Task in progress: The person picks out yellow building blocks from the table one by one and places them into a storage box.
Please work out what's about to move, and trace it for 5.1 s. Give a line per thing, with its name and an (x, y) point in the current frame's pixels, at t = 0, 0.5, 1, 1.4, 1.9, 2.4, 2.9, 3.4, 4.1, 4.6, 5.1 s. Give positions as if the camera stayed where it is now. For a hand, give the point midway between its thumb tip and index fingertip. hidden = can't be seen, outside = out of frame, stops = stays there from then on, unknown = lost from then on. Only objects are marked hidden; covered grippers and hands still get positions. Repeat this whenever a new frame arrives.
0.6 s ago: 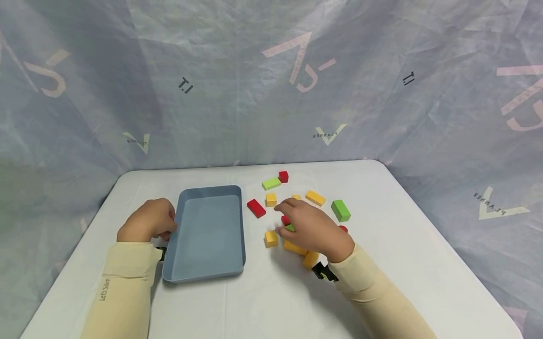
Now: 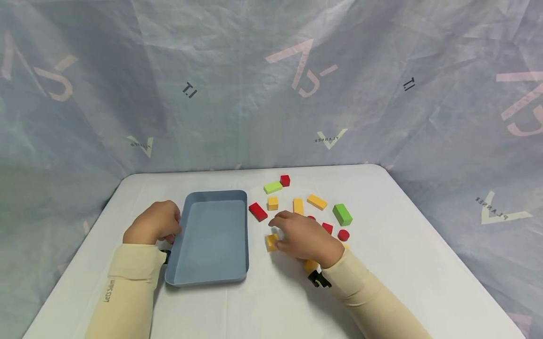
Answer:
small yellow cube block: (271, 243) (272, 242) (273, 242) (273, 242) (273, 241) (273, 238) (274, 235) (272, 230) stops

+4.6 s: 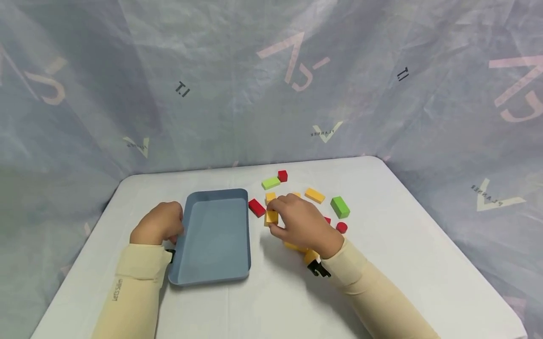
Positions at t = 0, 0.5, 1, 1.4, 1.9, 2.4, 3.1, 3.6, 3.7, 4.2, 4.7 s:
small yellow cube block: (271, 218) (270, 222) (267, 223) (251, 209) (244, 217) (241, 220) (238, 226) (238, 228) (238, 228) (238, 232) (236, 237)
right hand: (270, 221) (269, 225) (266, 228) (251, 214) (243, 220) (241, 222) (237, 229) (237, 231) (237, 231) (237, 235) (235, 239)

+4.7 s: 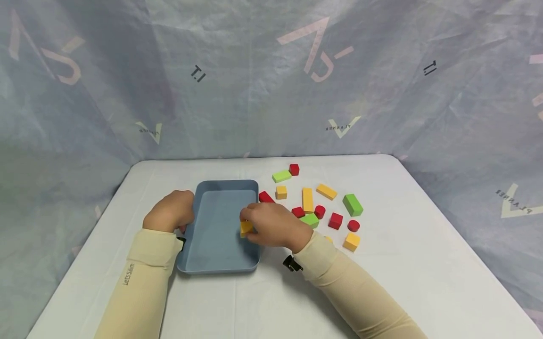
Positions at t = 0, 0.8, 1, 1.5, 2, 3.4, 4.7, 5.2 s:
right hand: (245, 231) (246, 236) (246, 236) (247, 239) (247, 240) (260, 212) (290, 195) (300, 194)

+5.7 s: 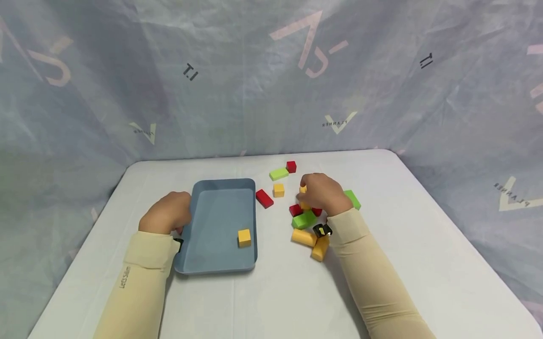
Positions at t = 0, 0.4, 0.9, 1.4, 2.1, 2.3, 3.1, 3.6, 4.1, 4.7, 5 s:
long flat yellow block: (305, 196) (303, 196) (303, 195) (302, 194) (302, 192) (302, 192) (300, 191) (297, 187) (296, 187) stops

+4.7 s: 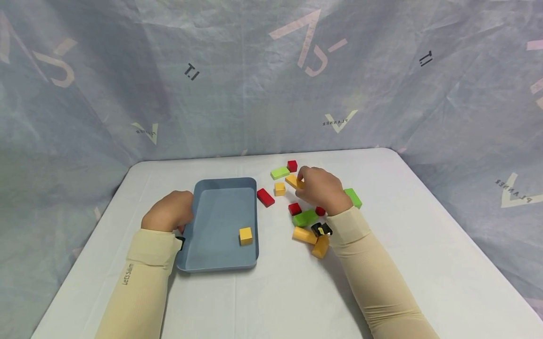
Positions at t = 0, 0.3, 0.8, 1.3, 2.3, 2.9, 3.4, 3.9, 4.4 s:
long flat yellow block: (294, 183) (293, 183) (291, 182) (290, 181) (272, 186) (260, 192) (253, 196) (246, 200) (238, 206)
right hand: (300, 188) (298, 188) (295, 188) (295, 187) (277, 192) (265, 197) (258, 200) (252, 206) (245, 211)

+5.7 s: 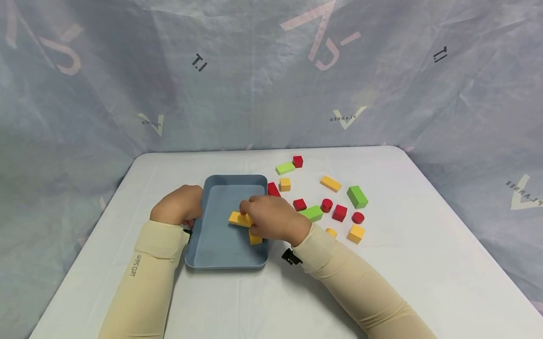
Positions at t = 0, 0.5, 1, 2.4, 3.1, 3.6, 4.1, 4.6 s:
right hand: (247, 222) (248, 224) (248, 220) (258, 208) (266, 202) (272, 197) (277, 192) (282, 190)

